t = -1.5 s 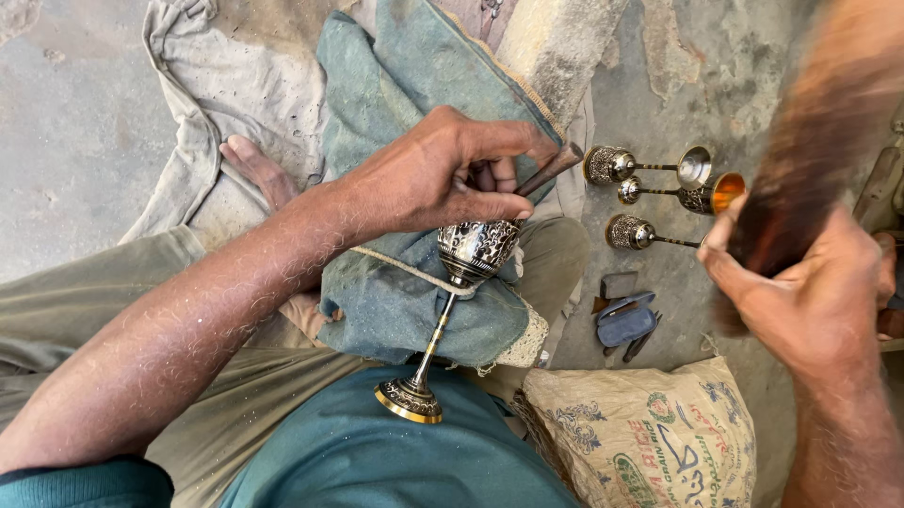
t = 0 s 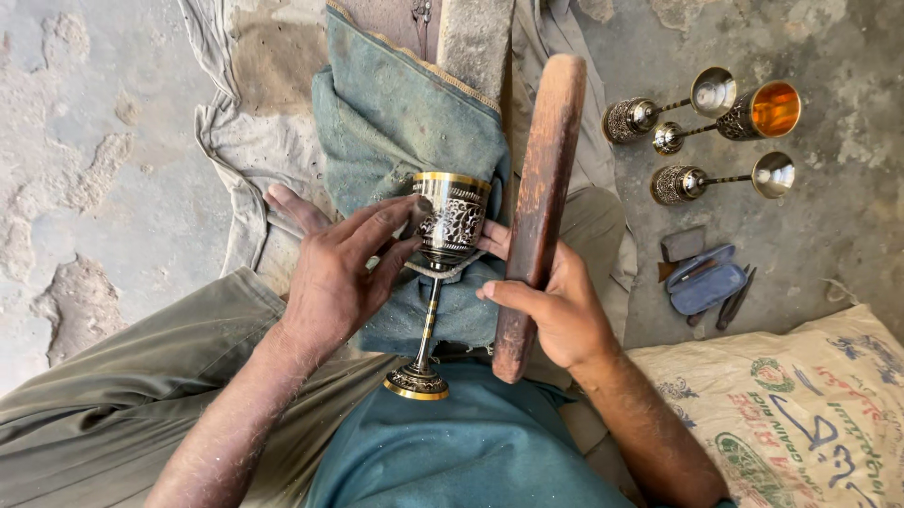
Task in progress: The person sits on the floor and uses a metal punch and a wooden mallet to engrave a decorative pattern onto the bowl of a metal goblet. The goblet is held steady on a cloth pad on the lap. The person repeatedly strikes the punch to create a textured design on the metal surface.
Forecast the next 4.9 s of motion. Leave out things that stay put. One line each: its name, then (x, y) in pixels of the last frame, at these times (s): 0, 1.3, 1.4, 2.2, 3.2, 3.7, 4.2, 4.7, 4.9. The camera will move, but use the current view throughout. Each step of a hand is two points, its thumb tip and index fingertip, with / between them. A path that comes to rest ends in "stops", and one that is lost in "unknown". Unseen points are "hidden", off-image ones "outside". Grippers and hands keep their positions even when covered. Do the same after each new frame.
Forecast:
engraved metal goblet with floral pattern: (442, 257) (444, 263) (437, 259) (432, 259) (636, 178) (576, 151) (584, 143) stops
engraved metal goblet with orange-gold interior: (732, 121) (732, 121) (732, 121) (732, 121) (732, 121) (732, 121) (732, 121) (798, 136) (888, 146)
wooden mallet stick: (540, 214) (517, 237) (562, 240) (550, 337) (540, 356) stops
metal punch: (420, 209) (396, 216) (392, 209) (410, 276) (398, 420) (411, 374) (444, 358) (431, 370) (438, 362)
knotted white rope loop: (442, 274) (442, 274) (442, 274) (437, 267) (430, 357) (432, 330) (460, 319) (450, 326) (470, 300)
left hand: (411, 245)/(412, 202) (409, 247)/(398, 204) (399, 247)/(389, 203) (391, 292)/(409, 263) (376, 385)/(432, 361) (403, 376)/(427, 323) (433, 360)/(456, 307) (428, 373)/(440, 329) (441, 350)/(456, 315)
right hand: (492, 289)/(492, 225) (496, 314)/(487, 237) (537, 326)/(531, 247) (554, 337)/(567, 322) (592, 172)/(620, 156) (542, 160)/(563, 141) (748, 156)/(829, 111) (802, 161)/(868, 136) (844, 237)/(875, 166)

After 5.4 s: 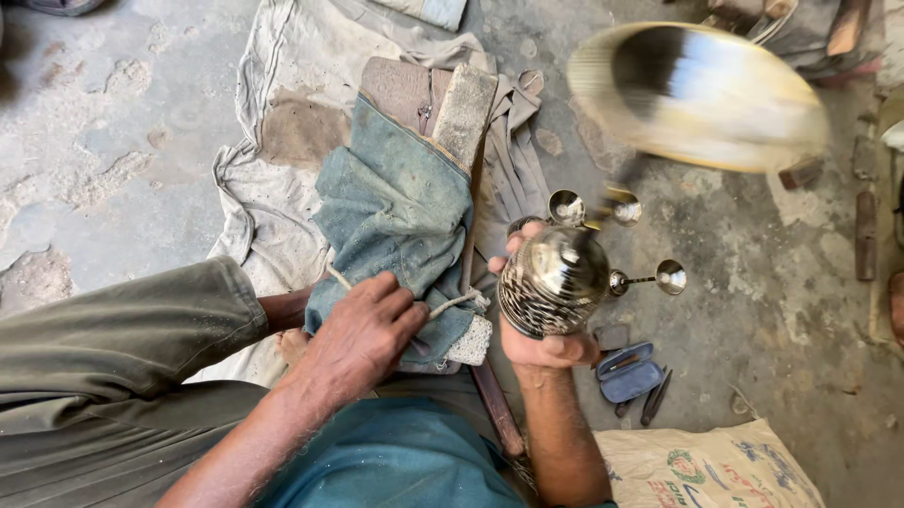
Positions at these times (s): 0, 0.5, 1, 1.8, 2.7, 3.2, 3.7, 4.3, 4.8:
engraved metal goblet with orange-gold interior: (572, 254) (499, 190) (422, 259) (387, 260) (417, 261) stops
wooden mallet stick: (492, 395) (492, 395) (492, 395) (492, 395) (552, 345) (601, 296) (621, 249) (615, 306) (563, 288)
metal punch: (417, 346) (388, 345) (356, 345) (377, 277) (427, 201) (478, 199) (483, 217) (492, 220) (492, 232)
knotted white rope loop: (431, 313) (414, 332) (396, 311) (392, 272) (411, 275) stops
left hand: (407, 335)/(419, 309) (387, 347)/(409, 318) (356, 341)/(364, 320) (397, 289)/(371, 241) (425, 223)/(436, 199) (462, 227)/(490, 190) (468, 237)/(505, 208) (473, 245)/(513, 223) (467, 252)/(514, 223)
right hand: (556, 338)/(559, 230) (543, 186)/(526, 161) (440, 259)/(431, 217) (498, 243)/(516, 191) (521, 397)/(557, 344) (547, 361)/(566, 341) (563, 327)/(585, 302) (547, 364)/(565, 353) (558, 361)/(578, 339)

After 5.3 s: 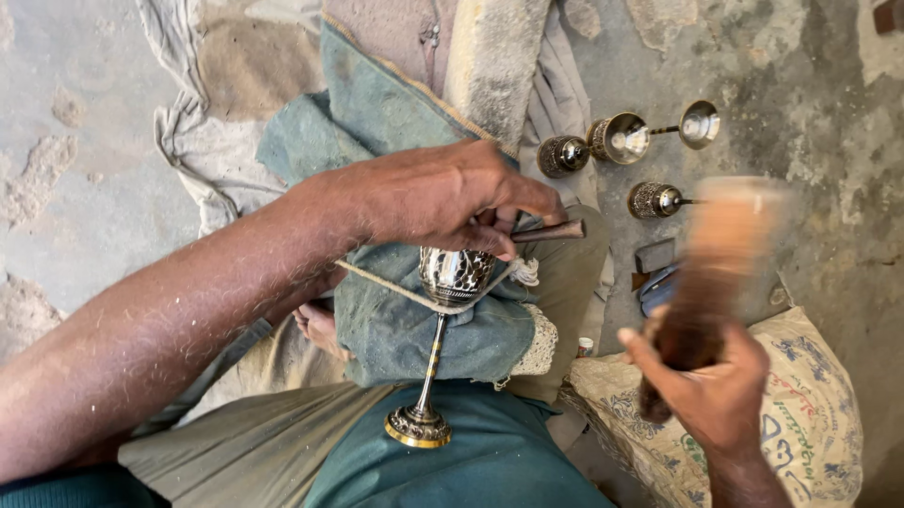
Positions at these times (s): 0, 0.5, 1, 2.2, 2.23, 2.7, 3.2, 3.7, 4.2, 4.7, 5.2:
wooden mallet stick: (706, 294) (696, 299) (690, 298) (712, 267) (683, 265) (715, 258) (713, 236) (647, 244) (658, 242) (674, 252) (643, 310)
metal punch: (541, 233) (539, 236) (535, 238) (538, 230) (541, 232) (542, 215) (539, 215) (536, 217) (537, 223) (534, 227) (530, 240)
left hand: (515, 262)/(565, 216) (514, 267)/(566, 221) (508, 264)/(563, 223) (503, 257)/(561, 216) (503, 257)/(560, 215) (513, 246)/(557, 191) (509, 248)/(558, 197) (509, 249)/(556, 201) (510, 252)/(556, 207) (513, 257)/(559, 211) (501, 263)/(559, 224)
right hand: (630, 346)/(649, 325) (626, 341)/(650, 329) (624, 345)/(646, 319) (620, 315)/(635, 290) (617, 317)/(631, 291) (630, 306)/(647, 292) (633, 293)/(647, 257) (633, 297)/(641, 270) (639, 293)/(653, 266) (627, 297)/(640, 279) (582, 349)/(610, 322)

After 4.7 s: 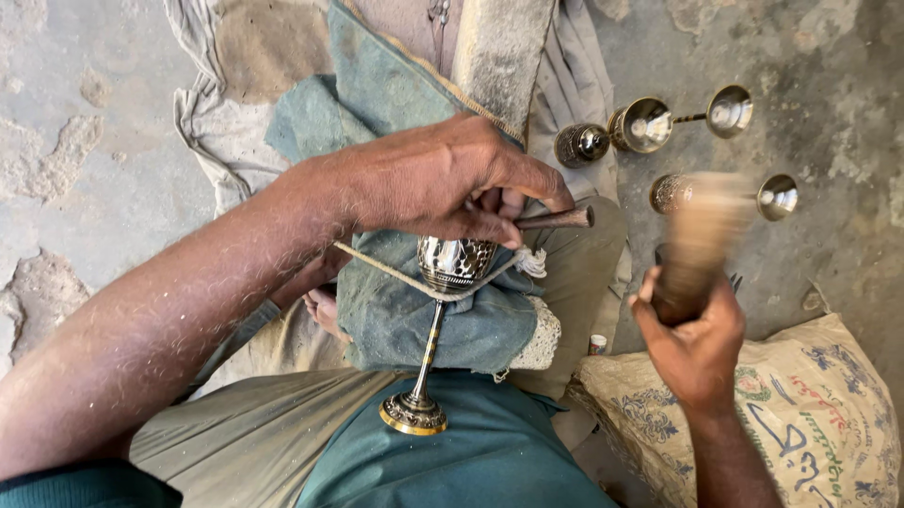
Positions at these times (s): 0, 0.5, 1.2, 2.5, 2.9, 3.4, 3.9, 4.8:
wooden mallet stick: (695, 254) (660, 313) (637, 334) (681, 304) (726, 307) (737, 298) (646, 286) (688, 298)
metal punch: (548, 220) (543, 234) (535, 248) (545, 249) (545, 247) (543, 245) stops
left hand: (525, 251)/(575, 205) (512, 257)/(575, 219) (531, 244)/(586, 240) (514, 271)/(575, 238) (508, 268)/(575, 232) (511, 267)/(574, 228) (507, 271)/(568, 231) (507, 266)/(572, 225)
right hand: (644, 300)/(658, 282) (593, 351)/(623, 324) (569, 358)/(592, 350) (603, 334)/(628, 306) (609, 326)/(632, 308) (618, 325)/(645, 299) (622, 321)/(646, 298) (605, 333)/(633, 313)

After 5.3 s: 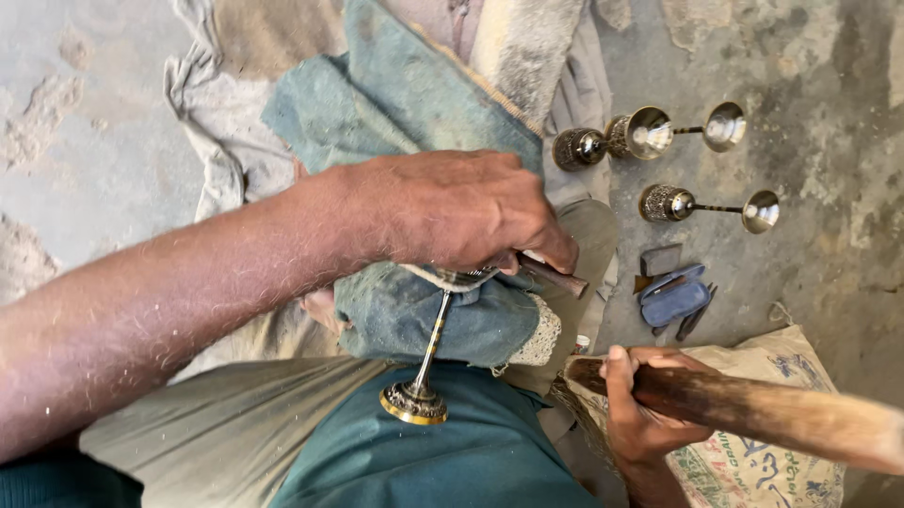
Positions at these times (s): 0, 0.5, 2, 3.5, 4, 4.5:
wooden mallet stick: (742, 408) (590, 274) (777, 177) (597, 113) (599, 98) (586, 109)
metal punch: (548, 272) (433, 412) (458, 151) (455, 153) (462, 152) (467, 153)
left hand: (513, 274)/(573, 268) (440, 428)/(452, 404) (475, 194)/(438, 168) (466, 194)/(459, 139) (468, 193)/(467, 133) (470, 195)/(473, 137)
right hand: (603, 343)/(623, 338) (531, 333)/(543, 290) (658, 273)/(695, 215) (663, 178)/(660, 90) (655, 161)/(659, 76) (643, 164)/(644, 84)

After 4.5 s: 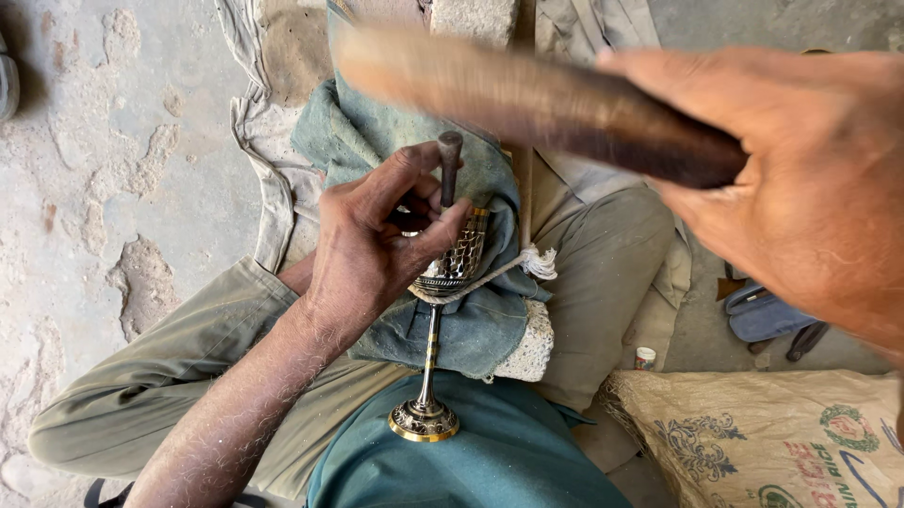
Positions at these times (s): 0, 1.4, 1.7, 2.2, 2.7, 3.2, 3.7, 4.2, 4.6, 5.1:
wooden mallet stick: (551, 107) (540, 100) (541, 87) (535, 113) (691, 74) (793, 132) (625, 161) (628, 177) (647, 132) (600, 156)
left hand: (462, 211)/(451, 154) (455, 210)/(437, 159) (457, 214)/(440, 159) (459, 214)/(443, 161) (457, 212)/(444, 158) (467, 214)/(424, 200) (472, 219)/(452, 177) (465, 216)/(450, 172) (463, 217)/(456, 161) (466, 219)/(461, 162)
right hand: (639, 158)/(610, 67) (643, 168)/(603, 70) (616, 166)/(588, 54) (632, 173)/(596, 79) (646, 167)/(617, 107) (667, 225)/(683, 119) (710, 241)/(696, 127) (701, 214)/(696, 131) (685, 218)/(686, 117) (690, 233)/(675, 134)

